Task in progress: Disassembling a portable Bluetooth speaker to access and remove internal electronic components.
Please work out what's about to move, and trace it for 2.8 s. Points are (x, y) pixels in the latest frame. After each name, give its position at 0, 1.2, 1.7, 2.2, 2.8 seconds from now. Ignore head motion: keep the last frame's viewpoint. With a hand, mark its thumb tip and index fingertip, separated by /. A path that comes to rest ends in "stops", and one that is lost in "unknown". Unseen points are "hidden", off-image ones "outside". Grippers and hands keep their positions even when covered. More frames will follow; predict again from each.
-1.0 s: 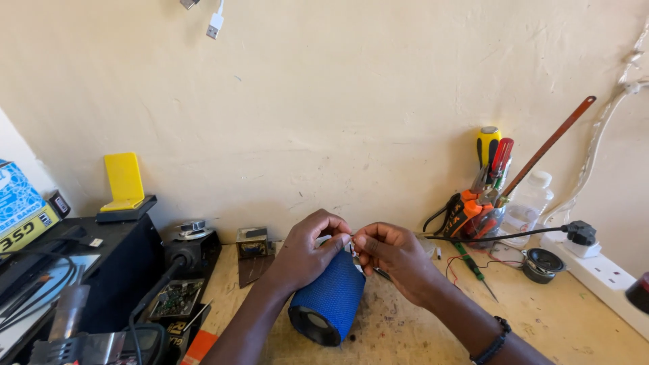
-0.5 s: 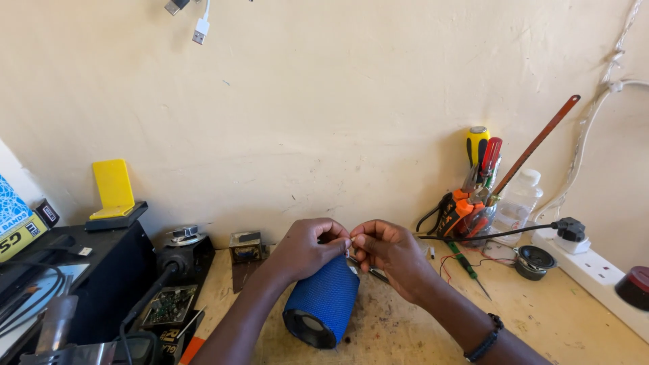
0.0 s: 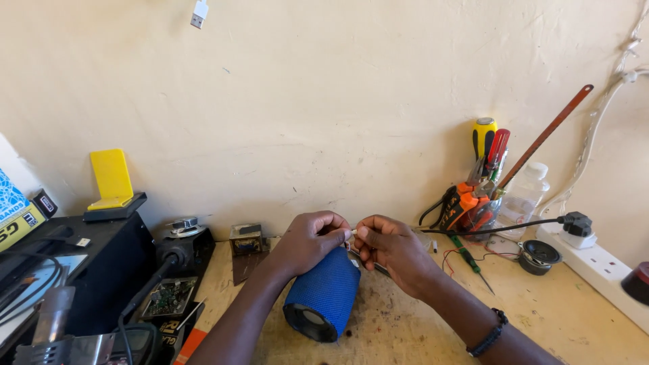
round white end cap with green circuit board: (350, 242) (326, 238) (331, 239) (329, 225) (339, 230)
thin red and black wire with white connector: (446, 260) (446, 260) (446, 260) (437, 272) (371, 238)
left hand: (348, 232)/(353, 235) (319, 203)/(323, 218) (321, 220)/(324, 232) (315, 209)/(315, 211) (323, 213)/(326, 219)
right hand: (361, 229)/(352, 235) (389, 212)/(386, 209) (428, 201)/(424, 193) (442, 285)/(447, 286) (377, 228)/(379, 236)

